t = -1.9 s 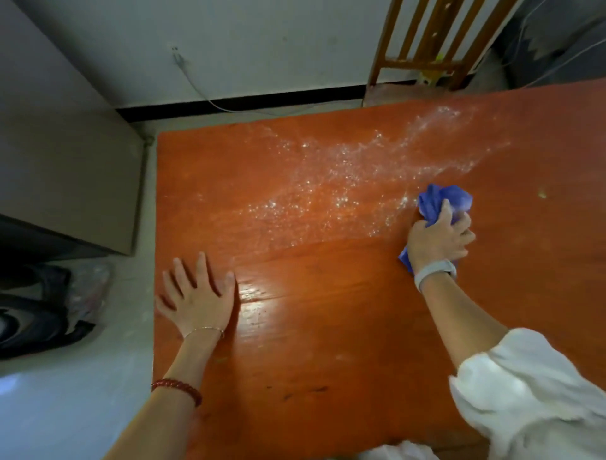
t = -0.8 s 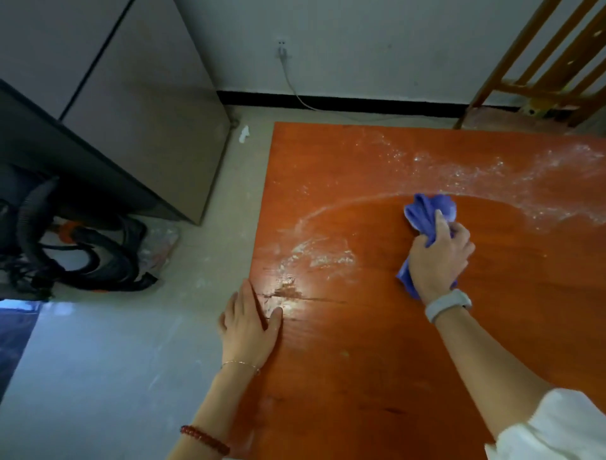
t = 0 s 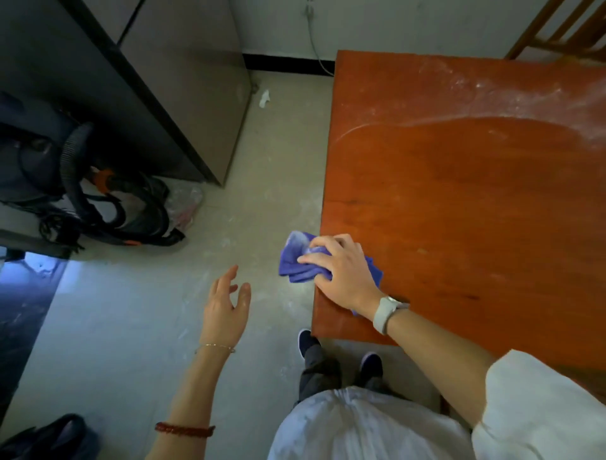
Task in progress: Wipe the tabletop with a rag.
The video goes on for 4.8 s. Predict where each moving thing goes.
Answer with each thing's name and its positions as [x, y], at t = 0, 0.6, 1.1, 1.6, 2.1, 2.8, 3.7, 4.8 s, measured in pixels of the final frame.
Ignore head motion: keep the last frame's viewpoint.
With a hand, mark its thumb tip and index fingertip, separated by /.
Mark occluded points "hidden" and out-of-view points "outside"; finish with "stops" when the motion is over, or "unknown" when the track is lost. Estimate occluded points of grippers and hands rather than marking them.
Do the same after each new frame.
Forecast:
blue-purple cleaning rag: [311, 260] [297, 406] [166, 372] [210, 216] [243, 98] [339, 19] [362, 165] [422, 35]
left hand: [245, 285]/[237, 266] [220, 433]/[218, 409] [153, 349]/[151, 344] [152, 217]/[133, 181] [248, 99]/[252, 74] [350, 4]/[369, 26] [407, 93]/[419, 121] [474, 75]/[490, 90]
right hand: [320, 269]/[299, 261] [303, 401]/[297, 368] [170, 376]/[186, 354] [205, 223]/[216, 196] [254, 79]/[263, 78] [356, 4]/[356, 28] [365, 157]/[374, 180] [416, 29]/[434, 38]

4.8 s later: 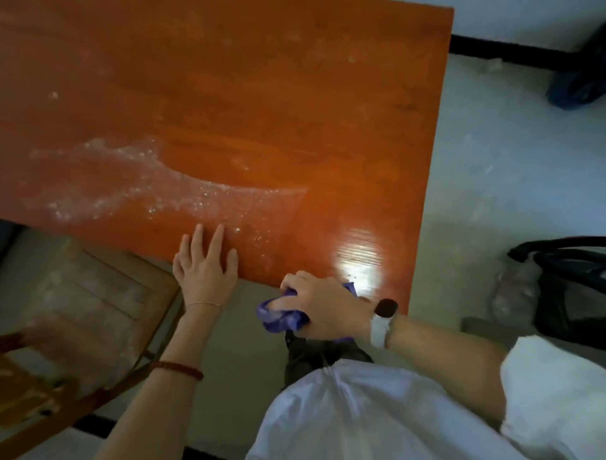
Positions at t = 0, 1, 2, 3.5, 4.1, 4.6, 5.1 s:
blue-purple cleaning rag: [287, 313] [272, 167] [190, 153] [7, 195] [6, 167] [83, 72] [1, 120]
left hand: [231, 250]/[219, 226] [156, 248]/[135, 223] [69, 231]/[45, 211] outside outside outside outside
right hand: [293, 325]/[272, 303] [264, 158]/[275, 140] [180, 139]/[193, 122] outside/[2, 177] outside [68, 59]/[81, 41] outside

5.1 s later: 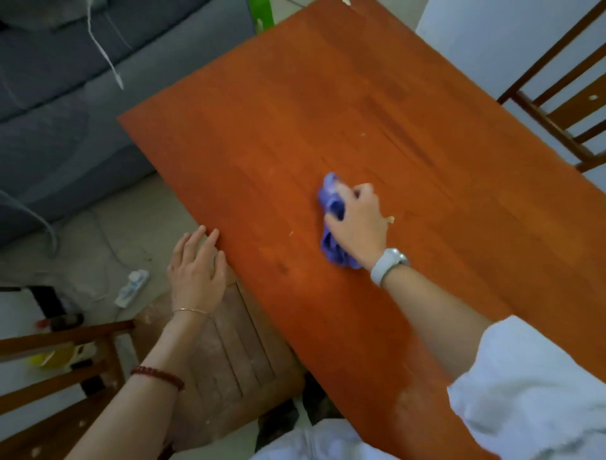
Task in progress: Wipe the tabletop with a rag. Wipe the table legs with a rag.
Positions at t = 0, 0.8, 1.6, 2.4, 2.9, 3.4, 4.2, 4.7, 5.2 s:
blue-purple cleaning rag: [333, 218] [233, 323] outside outside outside outside outside outside outside
left hand: [221, 250]/[216, 231] [175, 299]/[164, 277] outside outside outside outside outside outside outside
right hand: [330, 210]/[336, 181] [237, 337]/[222, 315] outside outside outside outside outside outside outside

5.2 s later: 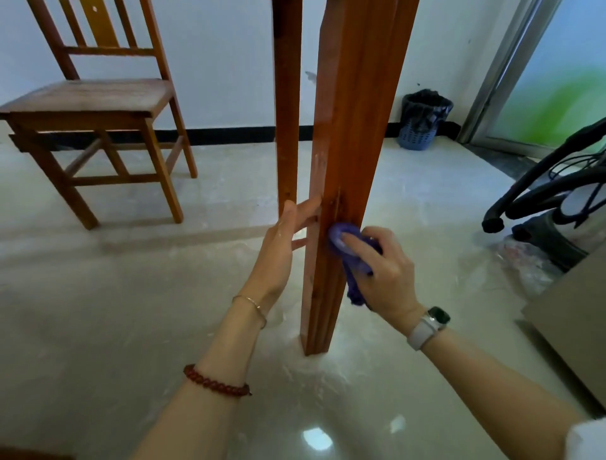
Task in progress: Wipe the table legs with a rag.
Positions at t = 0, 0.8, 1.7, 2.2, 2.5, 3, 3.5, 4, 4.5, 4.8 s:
blue-purple cleaning rag: [352, 254] [329, 355] [255, 315] [241, 208] [264, 222] [292, 240] [295, 326] [322, 350] [391, 304] [423, 236]
left hand: [296, 195]/[321, 190] [305, 299]/[302, 286] [242, 288]/[236, 295] [242, 199]/[217, 186] unknown
right hand: [345, 245]/[347, 228] [323, 339]/[323, 329] [265, 279]/[266, 275] [325, 229]/[313, 201] [359, 163]/[375, 110] [334, 248]/[341, 208] [340, 284]/[338, 254] [314, 337]/[316, 311] [404, 284]/[370, 285] [427, 227]/[438, 212]

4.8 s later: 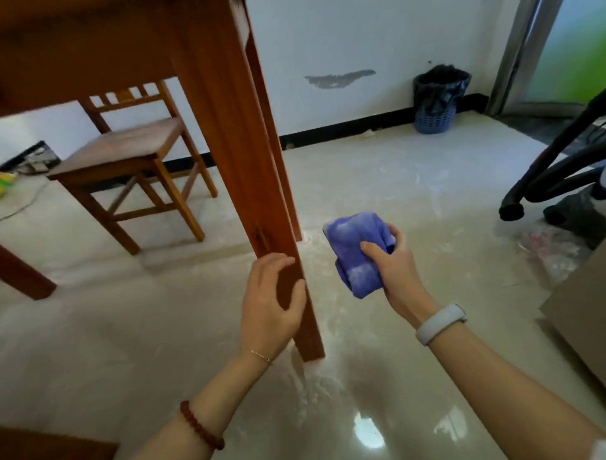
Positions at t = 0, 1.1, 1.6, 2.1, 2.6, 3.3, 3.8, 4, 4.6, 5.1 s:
blue-purple cleaning rag: [360, 250] [321, 294] [322, 319] [312, 264] [324, 289] [405, 368] outside hidden outside outside
left hand: [305, 278]/[295, 256] [269, 254]/[254, 234] [291, 300]/[267, 274] [295, 302]/[271, 279] [287, 299]/[272, 283] [338, 355]/[326, 333] [543, 76]/[483, 98] unknown
right hand: [362, 242]/[374, 225] [323, 298]/[311, 275] [322, 328]/[315, 303] [315, 268]/[306, 245] [325, 290]/[322, 269] [404, 365]/[399, 340] outside unknown

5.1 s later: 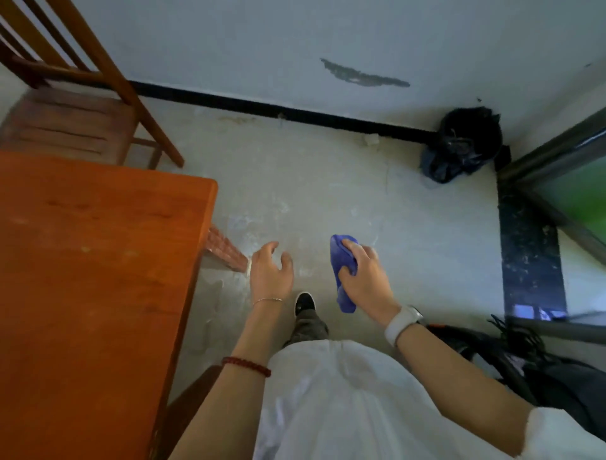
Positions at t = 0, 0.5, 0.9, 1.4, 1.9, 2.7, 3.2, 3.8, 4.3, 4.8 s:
blue-purple cleaning rag: [344, 268] [279, 202] [261, 201] [225, 198] [193, 202] [198, 212] [198, 212] [213, 220] [225, 223] [239, 236]
left hand: [285, 251]/[276, 241] [251, 236]/[242, 240] [250, 230]/[238, 244] [213, 202]/[203, 239] [213, 225]/[198, 244] [218, 231]/[205, 244] [214, 224]/[203, 238] [212, 228]/[204, 243] [224, 240]/[217, 247] [228, 236]/[222, 244]
right hand: [345, 265]/[344, 238] [276, 201]/[260, 189] [262, 200]/[243, 194] [230, 195]/[209, 198] [199, 203]/[187, 193] [203, 215]/[198, 208] [201, 210]/[184, 214] [216, 223]/[209, 223] [226, 226]/[223, 225] [238, 235]/[238, 241]

